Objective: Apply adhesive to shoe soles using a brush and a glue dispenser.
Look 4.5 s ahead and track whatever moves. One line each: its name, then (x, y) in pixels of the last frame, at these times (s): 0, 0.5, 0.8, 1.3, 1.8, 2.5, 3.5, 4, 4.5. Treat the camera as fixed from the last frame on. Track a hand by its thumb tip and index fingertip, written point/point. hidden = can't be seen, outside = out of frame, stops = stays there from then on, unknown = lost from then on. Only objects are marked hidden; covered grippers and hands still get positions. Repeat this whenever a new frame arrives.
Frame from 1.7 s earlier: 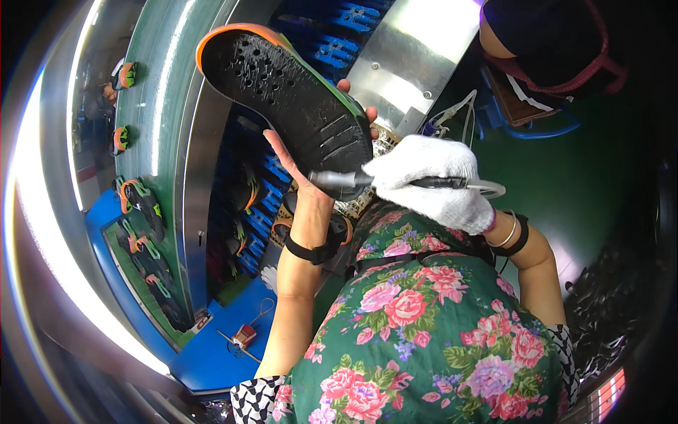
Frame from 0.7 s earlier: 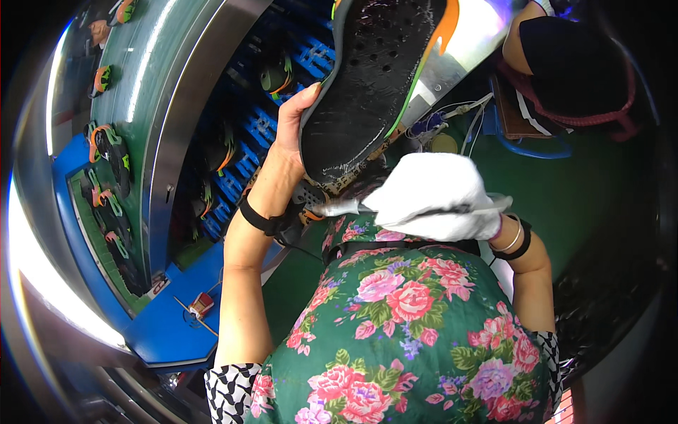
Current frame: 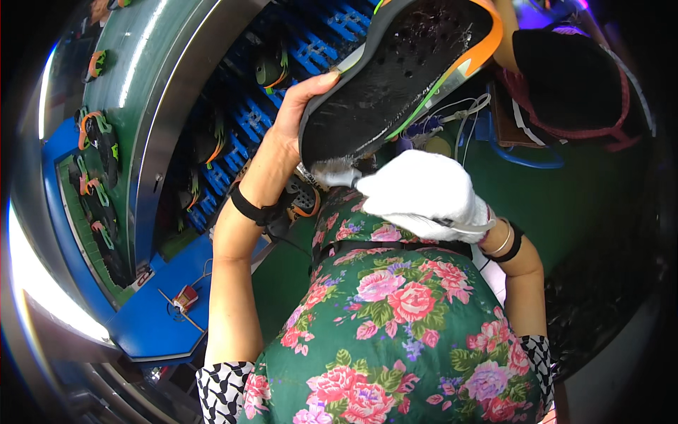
glue brush with feed tube: (366, 184) (403, 108) (376, 155) (405, 107) (418, 108) (434, 119) (441, 105) (420, 115) (428, 103)
black sole with orange and green trim: (390, 83) (364, 90) (334, 93) (142, 18) (136, 15) stops
black sole with orange and green trim: hidden hidden hidden hidden hidden hidden (349, 91) (380, 137) (379, 126)
left hand: (319, 75)/(359, 77) (320, 93)/(375, 94) (289, 101)/(347, 92) (119, 66)/(166, 3) outside unknown
right hand: (385, 210)/(376, 201) (413, 121)/(413, 110) (387, 157)/(384, 143) (409, 112)/(409, 103) (423, 113)/(424, 107) (436, 123)/(438, 116) (460, 117)/(456, 97) (430, 128)/(422, 97) (439, 122)/(441, 106)

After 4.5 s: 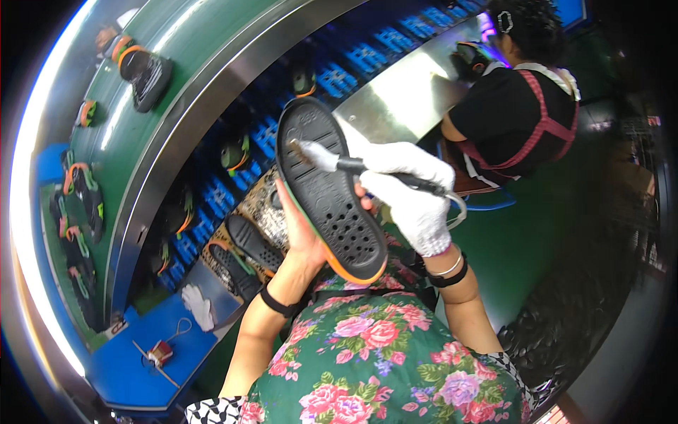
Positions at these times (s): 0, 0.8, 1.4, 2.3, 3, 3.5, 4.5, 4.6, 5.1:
glue brush with feed tube: (358, 166) (337, 143) (324, 170) (327, 204) (330, 212) (337, 206) (353, 209) (352, 212) (362, 209)
black sole with orange and green trim: (328, 191) (325, 185) (313, 187) (303, 177) (288, 157) (276, 149) (278, 143) (281, 140) (292, 134)
left hand: (269, 179)/(346, 166) (271, 187)/(323, 161) (261, 182)/(313, 155) (253, 184)/(313, 167) (233, 170)/(315, 146) (217, 173)/(304, 138) (211, 169)/(302, 135) (219, 165)/(305, 135) (242, 154)/(320, 139)
right hand: (368, 179)/(367, 167) (349, 181)/(336, 159) (340, 198)/(334, 174) (335, 227)/(324, 214) (339, 232)/(332, 222) (347, 231)/(341, 218) (364, 223)/(361, 212) (363, 225)/(360, 214) (372, 222)/(372, 211)

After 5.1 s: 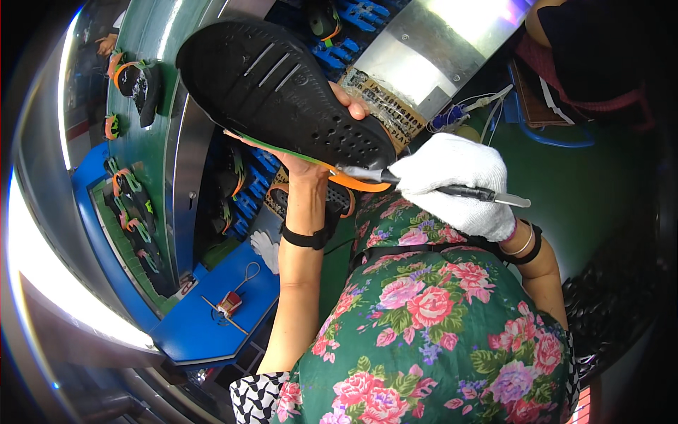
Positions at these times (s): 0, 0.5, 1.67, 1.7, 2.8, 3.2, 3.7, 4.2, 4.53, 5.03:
glue brush with feed tube: (396, 178) (395, 178) (394, 154) (400, 148) (401, 137) (402, 152) (403, 146) (414, 150) (428, 74) (435, 85)
black sole with orange and green trim: (283, 103) (283, 88) (295, 72) (294, 70) (328, 58) (358, 66) (388, 69) (397, 76) (377, 93) (370, 89)
left hand: (237, 138)/(333, 92) (226, 130)/(333, 79) (235, 110)/(335, 58) (235, 110)/(334, 58) (231, 83)/(350, 36) (272, 61)/(376, 44) (318, 36)/(401, 56) (351, 28)/(406, 59) (351, 76)/(393, 77) (324, 94)/(367, 87)
right hand: (411, 194)/(408, 183) (412, 197)/(407, 189) (419, 177)/(416, 167) (423, 171)/(422, 161) (416, 163)/(407, 155) (420, 177)/(409, 169) (426, 170)/(416, 162) (432, 158)/(425, 153) (432, 87)/(426, 71) (438, 110)/(428, 86)

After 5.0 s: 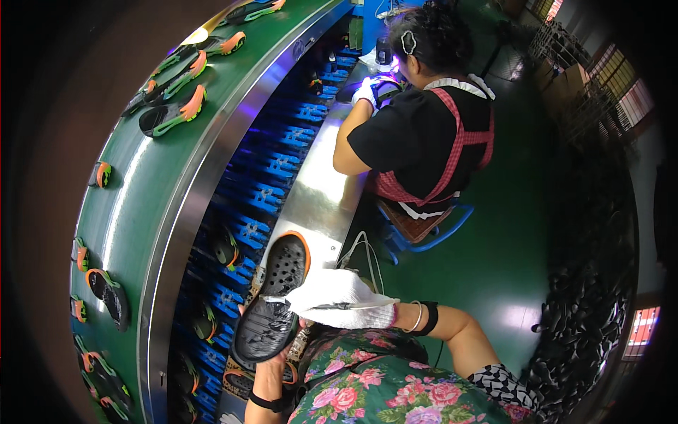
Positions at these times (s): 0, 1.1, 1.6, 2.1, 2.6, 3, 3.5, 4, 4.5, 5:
glue brush with feed tube: (301, 303) (264, 301) (273, 277) (269, 306) (282, 294) (284, 314) (291, 321) (292, 319) (301, 339) (295, 280)
black sole with orange and green trim: (273, 299) (282, 293) (269, 287) (248, 276) (235, 273) (230, 272) (235, 269) (267, 270) (276, 266) (274, 278)
left hand: (244, 309)/(271, 298) (266, 309)/(295, 287) (247, 296)/(284, 273) (227, 291)/(263, 257) (218, 284)/(256, 244) (208, 284)/(247, 242) (207, 285)/(258, 248) (222, 277)/(272, 256) (244, 275)/(268, 264) (250, 288)/(286, 273)
right hand: (308, 316)/(296, 307) (289, 317)/(272, 305) (292, 299)/(279, 288) (289, 323)/(277, 316) (301, 312)/(291, 306) (296, 329)/(286, 321) (305, 326)/(298, 321) (312, 332)/(297, 329) (323, 350)/(307, 349) (308, 286)/(299, 282)

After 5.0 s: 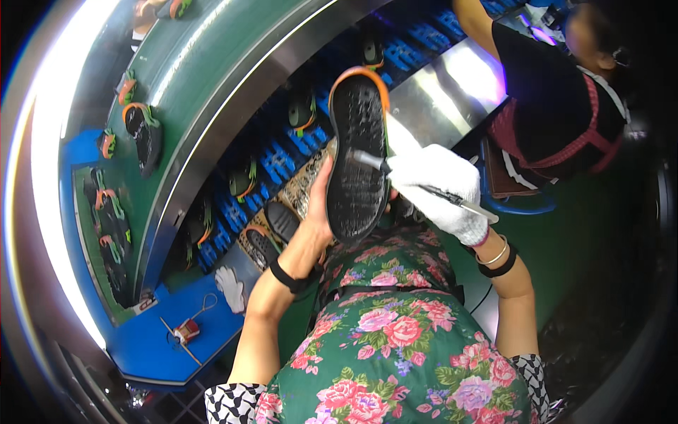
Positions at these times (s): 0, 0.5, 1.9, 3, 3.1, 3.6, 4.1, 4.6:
glue brush with feed tube: (394, 170) (445, 158) (457, 163) (370, 145) (364, 149) (347, 189) (367, 189) (361, 217)
black sole with orange and green trim: (358, 155) (265, 106) (200, 30) stops
black sole with orange and green trim: outside outside (294, 36) (355, 187) (358, 188) (351, 182) (336, 180) (334, 169)
left hand: (322, 154)/(374, 155) (200, 171)/(296, 98) (298, 74)/(251, 54) (298, 179)/(348, 152) (305, 184)/(359, 157) (298, 181)/(354, 158) (291, 178)/(355, 159) (284, 174)/(366, 165)
right hand: (405, 184)/(400, 174) (457, 167)/(461, 162) (466, 169)/(471, 159) (382, 188)/(370, 166) (374, 201)/(363, 172) (376, 226)/(362, 213) (384, 223)/(377, 207) (369, 243)/(359, 233)

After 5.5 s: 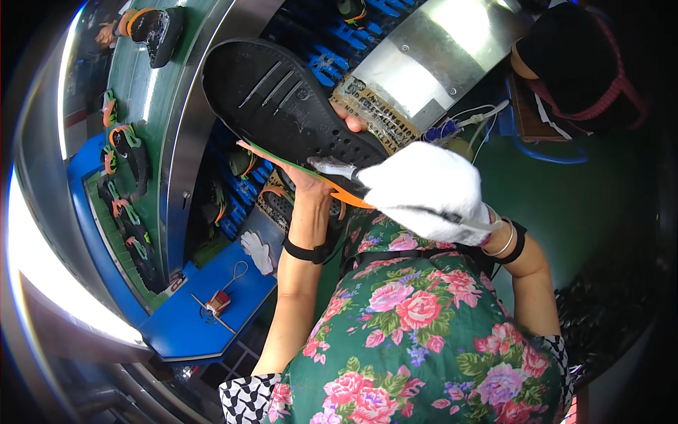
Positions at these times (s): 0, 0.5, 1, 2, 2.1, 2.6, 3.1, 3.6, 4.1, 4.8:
glue brush with feed tube: (363, 177) (364, 182) (376, 171) (397, 175) (398, 172) (392, 186) (388, 186) (391, 185) (406, 193) (411, 193)
black sole with orange and green trim: (295, 122) (287, 115) (277, 110) (282, 91) (283, 90) (294, 85) (298, 84) (303, 80) (304, 79) (368, 81)
left hand: (237, 154)/(317, 94) (235, 147)/(316, 94) (245, 136)/(308, 87) (268, 112)/(332, 90) (272, 114)/(335, 88) (254, 110)/(341, 83) (245, 121)/(346, 78) (254, 110)/(351, 75) (268, 98)/(356, 80) (268, 68)/(387, 55)
right hand: (384, 204)/(372, 190) (381, 206)/(372, 197) (394, 195)/(386, 182) (410, 191)/(408, 181) (411, 186)/(409, 176) (405, 212)/(399, 206) (403, 215)/(395, 209) (412, 215)/(403, 205) (427, 201)/(427, 192) (428, 215)/(418, 206)

